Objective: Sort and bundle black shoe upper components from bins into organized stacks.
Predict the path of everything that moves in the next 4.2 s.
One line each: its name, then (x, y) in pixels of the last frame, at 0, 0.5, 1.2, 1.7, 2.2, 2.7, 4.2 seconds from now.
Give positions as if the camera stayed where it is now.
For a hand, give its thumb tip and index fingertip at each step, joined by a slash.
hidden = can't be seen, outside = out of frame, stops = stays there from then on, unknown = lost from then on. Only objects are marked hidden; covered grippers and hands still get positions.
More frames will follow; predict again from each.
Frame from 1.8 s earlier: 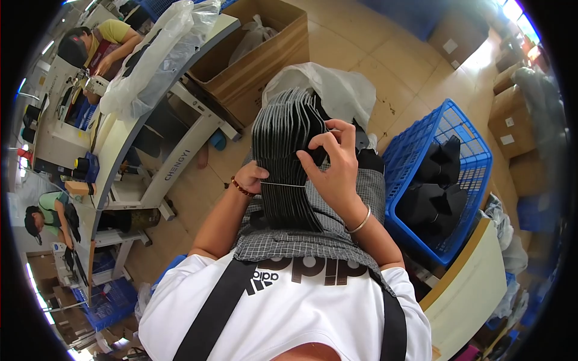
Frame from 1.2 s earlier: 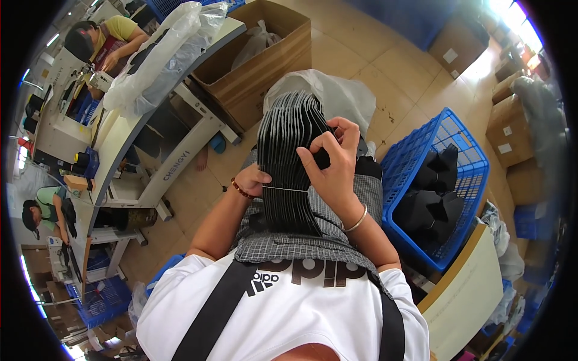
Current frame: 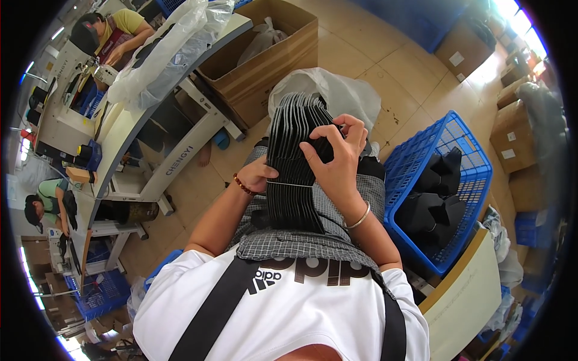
tied bundle of black shoe upper pieces: (294, 162) (295, 163) (295, 163) (296, 166) (297, 169) (337, 116) (440, 167)
left hand: (275, 176)/(296, 154) (277, 175)/(297, 154) (278, 175)/(297, 154) (282, 176)/(297, 152) (279, 174)/(290, 149) (330, 144)/(332, 126) (341, 194)/(354, 178)
right hand: (308, 146)/(317, 138) (307, 144)/(313, 141) (303, 145)/(311, 139) (297, 147)/(306, 143) (291, 149)/(305, 139) (319, 166)/(354, 130) (451, 179)/(440, 180)

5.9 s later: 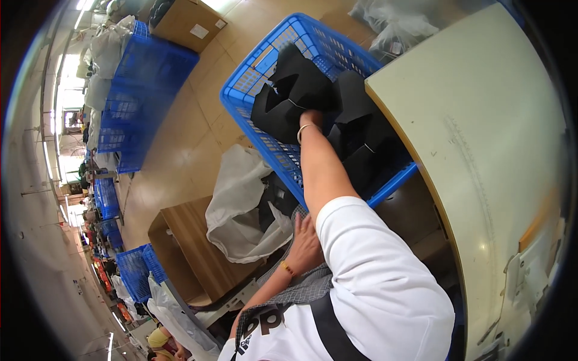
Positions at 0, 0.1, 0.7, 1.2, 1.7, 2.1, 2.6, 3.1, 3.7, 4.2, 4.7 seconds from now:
tied bundle of black shoe upper pieces: (292, 96) (297, 95) (305, 95) (295, 92) (297, 91) (297, 92) (305, 95) stops
tied bundle of black shoe upper pieces: (366, 135) (366, 135) (366, 135) (366, 135) (366, 135) (366, 135) (366, 135) (358, 145) (349, 141) (340, 137) (335, 132)
left hand: (336, 248)/(335, 216) (336, 243)/(338, 218) (335, 242)/(343, 224) (338, 240)/(348, 219) (333, 237)/(341, 220) (332, 238)/(341, 221) (339, 239)/(341, 215) (334, 167)/(316, 148) (331, 141)/(321, 140) (318, 133)/(328, 141) (309, 132)/(319, 136)
right hand: (333, 107)/(333, 111) (320, 108)/(319, 112) (330, 115)/(330, 122) (316, 109)/(314, 117) (309, 107)/(312, 114) (300, 111)/(308, 114) (303, 136)/(318, 121) (364, 144)/(383, 145) (370, 146)/(362, 149) (349, 146)/(343, 149) (344, 144)/(342, 149)

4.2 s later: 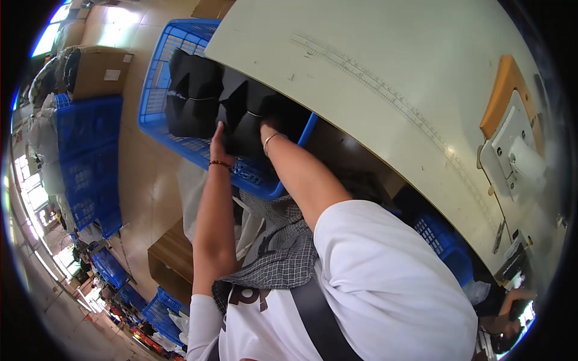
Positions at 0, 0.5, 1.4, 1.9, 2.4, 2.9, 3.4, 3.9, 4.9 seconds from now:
tied bundle of black shoe upper pieces: hidden hidden hidden (226, 225) (226, 225) (226, 225) (226, 225) (243, 210) (174, 270)
left hand: (220, 122)/(235, 123) (211, 126)/(224, 124) (259, 150)/(234, 135) (257, 226)/(250, 226) (261, 207)/(249, 207) (274, 207)/(277, 207) (271, 210)/(272, 208) (278, 204)/(278, 198) (214, 270)/(213, 258)
right hand: (260, 116)/(258, 122) (250, 117)/(254, 122) (265, 123)/(258, 107) (225, 219)/(222, 210) (237, 210)/(229, 210) (201, 199)/(198, 199) (244, 199)/(241, 195) (279, 206)/(275, 193) (184, 238)/(192, 245)

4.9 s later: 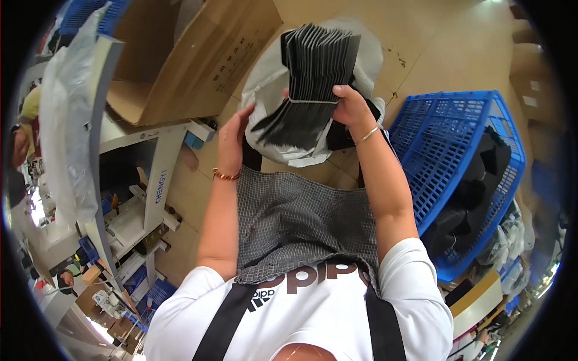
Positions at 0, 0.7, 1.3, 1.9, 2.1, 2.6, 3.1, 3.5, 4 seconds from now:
tied bundle of black shoe upper pieces: (312, 90) (292, 328) (285, 317) (310, 305) (322, 316) (272, 350) outside outside outside
left hand: (234, 113)/(252, 103) (262, 246)/(285, 219) (247, 221)/(269, 199) (298, 223)/(321, 208) (292, 228)/(330, 213) (249, 283)/(291, 243) (253, 307)/(295, 265) (260, 305)/(293, 253) (256, 291)/(285, 246)
right hand: (337, 88)/(297, 78) (279, 255)/(308, 217) (285, 258)/(324, 245) (327, 244)/(336, 208) (346, 252)/(356, 210) (312, 327)/(320, 316) (312, 320)/(308, 312) (313, 325)/(313, 312) (317, 315)/(325, 317)

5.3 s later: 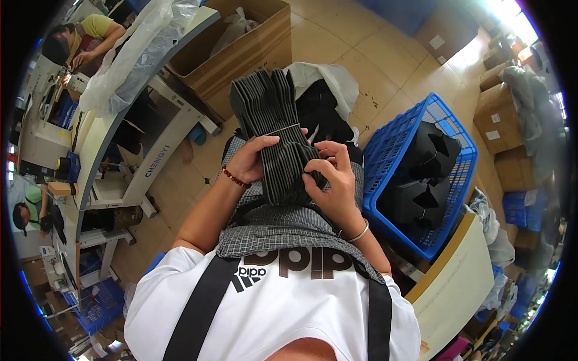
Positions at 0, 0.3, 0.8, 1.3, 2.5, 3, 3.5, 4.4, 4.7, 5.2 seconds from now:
tied bundle of black shoe upper pieces: (278, 137) (279, 136) (280, 137) (280, 139) (278, 139) (278, 139) (278, 140) (330, 111) (331, 122) (343, 120)
left hand: (277, 136)/(302, 131) (279, 136)/(302, 132) (282, 138)/(304, 133) (281, 137)/(303, 133) (281, 136)/(302, 133) (280, 136)/(301, 133) (280, 136)/(301, 135) (327, 149)/(333, 133) (334, 157)/(338, 139) (353, 161)/(359, 152)
right hand: (309, 174)/(310, 168) (305, 174)/(310, 168) (304, 174)/(308, 169) (304, 180)/(302, 172) (298, 187)/(296, 181) (293, 190)/(293, 183) (289, 195)/(294, 182) (313, 176)/(357, 136) (326, 167)/(370, 122) (347, 150)/(372, 118)

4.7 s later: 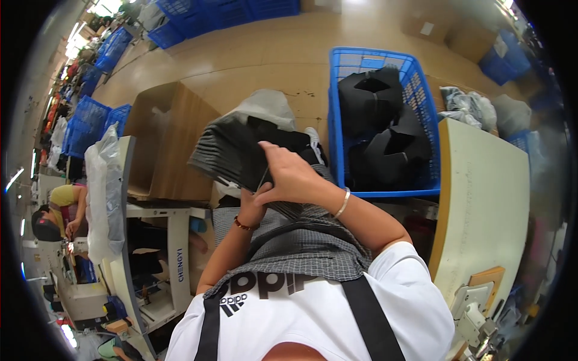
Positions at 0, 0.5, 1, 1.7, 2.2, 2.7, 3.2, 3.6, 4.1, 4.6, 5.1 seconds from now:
tied bundle of black shoe upper pieces: (244, 162) (254, 151) (361, 93) (397, 123) (402, 143) (405, 141) (405, 141) hidden hidden hidden hidden
left hand: (269, 184)/(265, 167) (289, 174)/(290, 163) (322, 177)/(330, 153) (285, 185)/(295, 180) (274, 194)/(283, 191) (259, 184)/(267, 183) (260, 172)/(258, 175) (227, 159)/(227, 163) (245, 167)/(247, 170) (243, 149)/(249, 161) (267, 164)/(269, 170)
right hand: (259, 201)/(265, 140) (268, 175)/(273, 129) (378, 98)/(375, 58) (410, 132)/(415, 104) (412, 167)/(408, 149) (300, 150)/(290, 139) (267, 169)/(267, 160) (266, 172)/(264, 166) (260, 180)/(259, 180) (258, 194)/(273, 185) (265, 189)/(278, 181)

